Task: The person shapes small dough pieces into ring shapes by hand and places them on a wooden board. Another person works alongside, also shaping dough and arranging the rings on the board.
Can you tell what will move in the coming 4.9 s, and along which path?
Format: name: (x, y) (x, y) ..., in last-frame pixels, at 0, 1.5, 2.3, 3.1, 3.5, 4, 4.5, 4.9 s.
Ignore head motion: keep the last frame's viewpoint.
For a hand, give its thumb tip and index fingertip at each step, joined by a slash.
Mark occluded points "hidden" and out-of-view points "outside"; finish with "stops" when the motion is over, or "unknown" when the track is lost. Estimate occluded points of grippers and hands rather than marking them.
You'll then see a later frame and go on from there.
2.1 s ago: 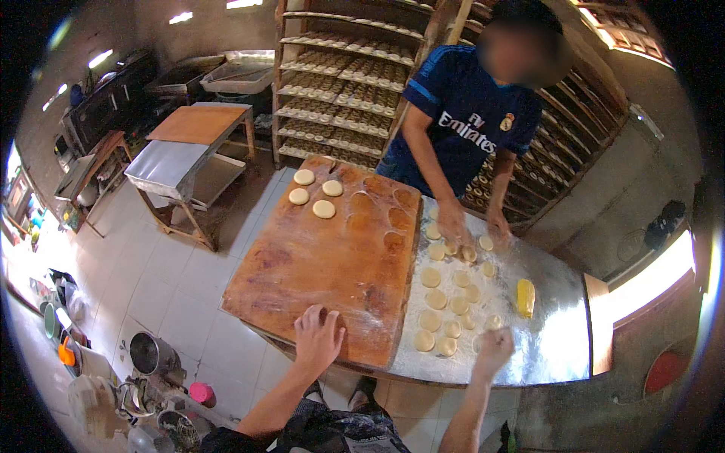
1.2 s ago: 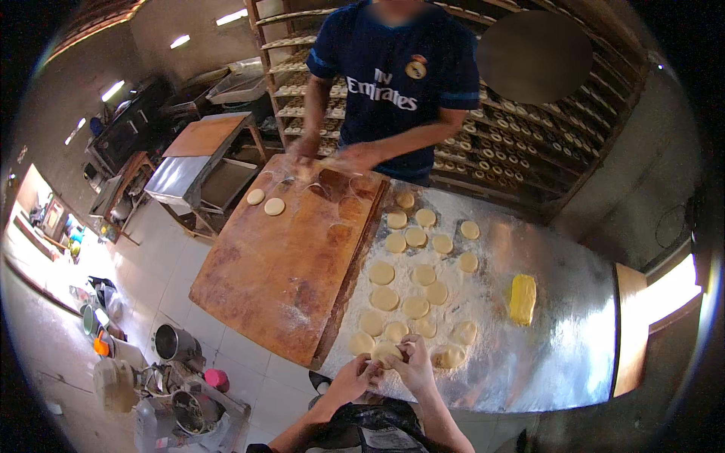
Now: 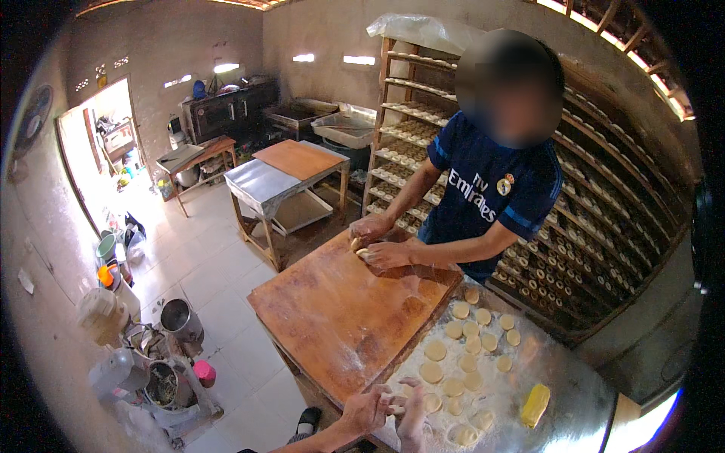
dough piece: (394, 405) (342, 376) stops
dough piece: (398, 402) (398, 402) (403, 408) (407, 403) (401, 378) (381, 363) (380, 345) (376, 346)
left hand: (386, 396)/(385, 386) (338, 370)/(347, 346) (400, 410)/(396, 404) (407, 408)/(406, 394) (397, 385)/(397, 380) (381, 354)/(383, 350) (388, 336)/(389, 337) (361, 353)/(375, 328)
right hand: (407, 394)/(394, 386) (352, 376)/(384, 364) (400, 415)/(422, 402) (418, 408)/(412, 394) (421, 392)/(411, 369) (409, 369)/(399, 346) (395, 343)/(401, 337) (377, 354)/(406, 341)

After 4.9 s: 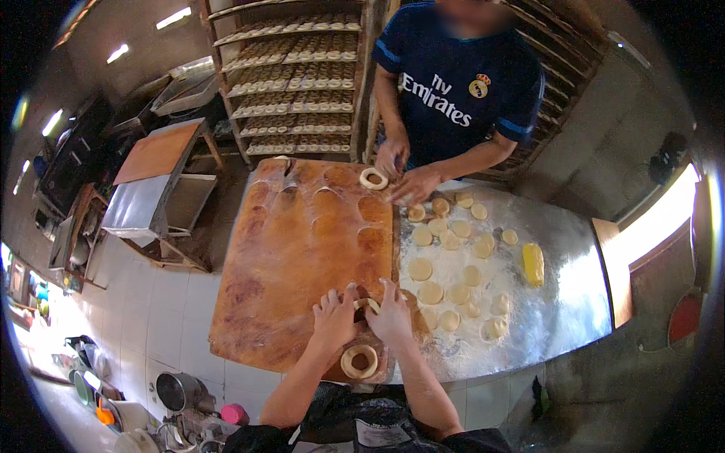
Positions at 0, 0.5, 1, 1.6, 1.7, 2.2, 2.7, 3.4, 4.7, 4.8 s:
dough piece: (449, 320) (443, 319) (479, 339) (461, 338) (452, 342) (410, 317) (394, 293) (367, 278) stops
dough piece: (431, 292) (431, 292) (431, 292) (431, 292) (431, 292) (431, 292) (431, 292) (431, 292) (461, 335) (464, 335)
left hand: (352, 318)/(347, 285) (392, 313)/(383, 295) (478, 346)/(467, 337) (446, 340)/(440, 319) (440, 341)/(433, 322) (402, 308)/(393, 300) (384, 275)/(377, 271) (364, 261)/(351, 238) (449, 333)/(447, 313) (450, 336)/(445, 315)
right hand: (369, 311)/(386, 279) (440, 323)/(450, 317) (475, 345)/(482, 322) (480, 325)/(458, 312) (466, 328)/(447, 310) (426, 306)/(405, 284) (413, 284)/(385, 270) (374, 268)/(397, 238) (479, 313)/(455, 298) (478, 315)/(454, 299)

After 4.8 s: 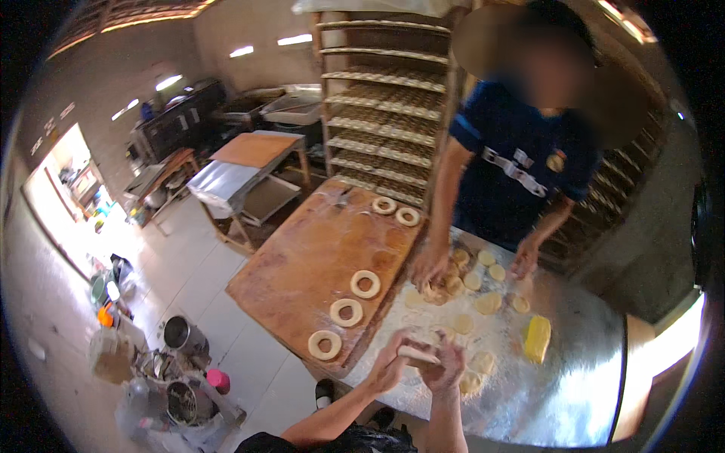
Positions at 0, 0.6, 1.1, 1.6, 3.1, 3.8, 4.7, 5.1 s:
dough piece: (418, 354) (338, 341) (307, 317) (291, 317) stops
dough piece: (399, 336) (399, 336) (399, 336) (399, 336) (414, 350) (365, 334) (279, 291) (280, 291)
left hand: (405, 351)/(407, 327) (338, 330)/(337, 324) (309, 309)/(312, 303) (306, 289)/(298, 277) (412, 357)/(406, 347) (356, 328)/(352, 319) (276, 284)/(278, 282) (277, 278)/(277, 275)
right hand: (440, 344)/(429, 326) (382, 327)/(352, 304) (312, 306)/(317, 283) (306, 286)/(335, 277) (417, 350)/(436, 328) (396, 316)/(369, 300) (295, 278)/(274, 273) (281, 267)/(292, 270)

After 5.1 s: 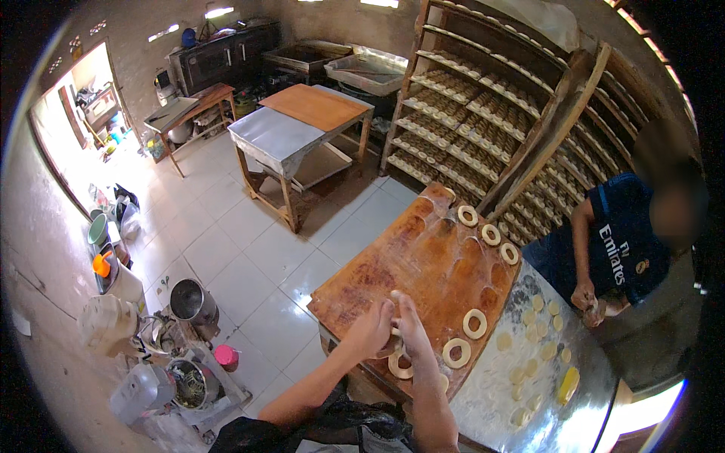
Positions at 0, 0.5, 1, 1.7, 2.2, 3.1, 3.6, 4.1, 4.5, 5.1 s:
dough piece: (393, 330) (370, 330) stops
dough piece: (517, 375) (517, 375) (517, 370) (520, 389) (484, 376) (377, 322) (360, 302) (337, 308) stops
left hand: (389, 311)/(382, 303) (361, 338)/(359, 308) (446, 362)/(451, 344) (519, 393)/(513, 386) (475, 377)/(485, 351) (374, 309)/(371, 307) (355, 287)/(350, 283) (333, 303)/(321, 279) (351, 315)/(342, 293) (506, 395)/(500, 389)
right hand: (399, 301)/(397, 297) (368, 340)/(382, 301) (512, 367)/(517, 357) (515, 394)/(527, 372) (500, 368)/(491, 353) (373, 313)/(378, 294) (361, 282)/(358, 272) (336, 300)/(351, 269) (446, 355)/(453, 340) (510, 396)/(520, 383)

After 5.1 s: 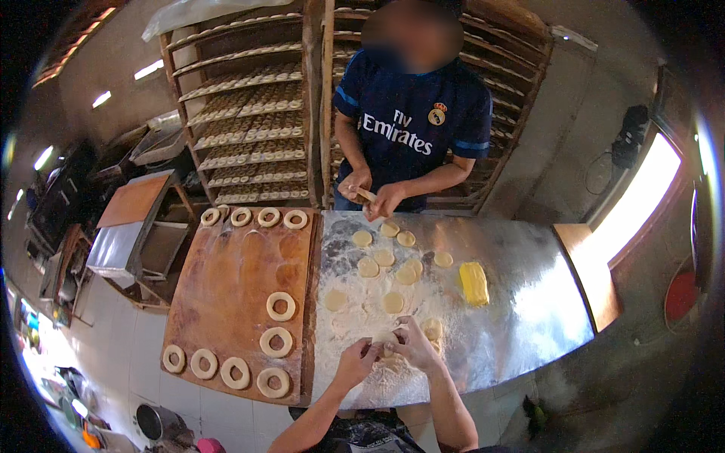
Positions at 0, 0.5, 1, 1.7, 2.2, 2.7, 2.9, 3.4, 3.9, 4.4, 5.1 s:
dough piece: (385, 340) (363, 341) (303, 356) (241, 336) (238, 327) (243, 337) stops
dough piece: (426, 355) (426, 355) (426, 355) (426, 355) (426, 355) (426, 355) (426, 355) (409, 355) (392, 353) (310, 335) (259, 321)
left hand: (379, 347)/(373, 344) (357, 344)/(349, 323) (306, 341)/(298, 327) (246, 324)/(247, 319) (247, 316)/(246, 309) (241, 338)/(231, 312) (236, 330)/(226, 307) (400, 358)/(396, 351) (391, 362)/(390, 345) (311, 344)/(302, 327) (254, 306)/(256, 304)
right hand: (386, 345)/(393, 325) (373, 345)/(365, 323) (321, 336)/(304, 318) (252, 318)/(257, 304) (242, 311)/(250, 299) (248, 341)/(252, 304) (301, 339)/(312, 316) (421, 358)/(429, 346) (398, 347)/(411, 316) (331, 333)/(320, 320) (260, 305)/(252, 298)

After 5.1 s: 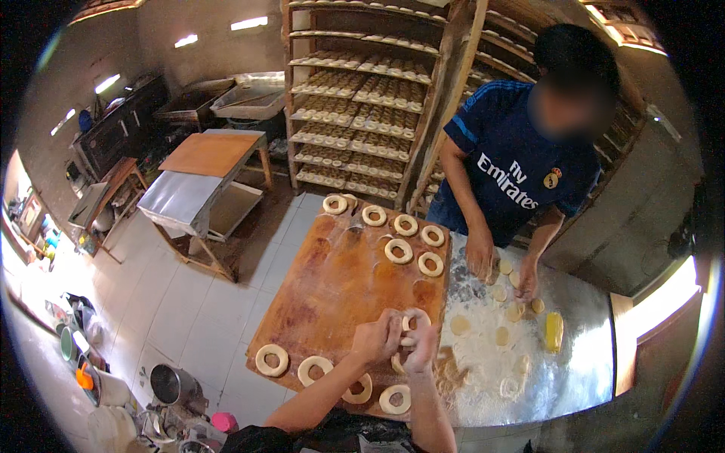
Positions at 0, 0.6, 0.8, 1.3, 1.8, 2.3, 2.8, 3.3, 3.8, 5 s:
dough piece: (407, 340) (392, 314) (382, 314) stops
dough piece: (460, 325) (460, 325) (460, 325) (468, 333) (476, 340) (481, 348) (436, 356) (369, 342) (343, 333) (339, 340)
left hand: (399, 322)/(395, 319) (402, 285)/(393, 278) (380, 288)/(365, 269) (384, 308)/(377, 284) (477, 346)/(465, 340) (473, 352)/(479, 331) (431, 341)/(419, 336) (361, 326)/(354, 321) (336, 309)/(330, 304) (480, 368)/(479, 357)
right hand: (421, 326)/(398, 314) (404, 285)/(408, 281) (398, 294)/(426, 271) (439, 318)/(453, 309) (478, 346)/(487, 328) (486, 353)/(479, 333) (484, 333)/(446, 327) (383, 324)/(365, 309) (340, 306)/(342, 295) (503, 364)/(510, 357)

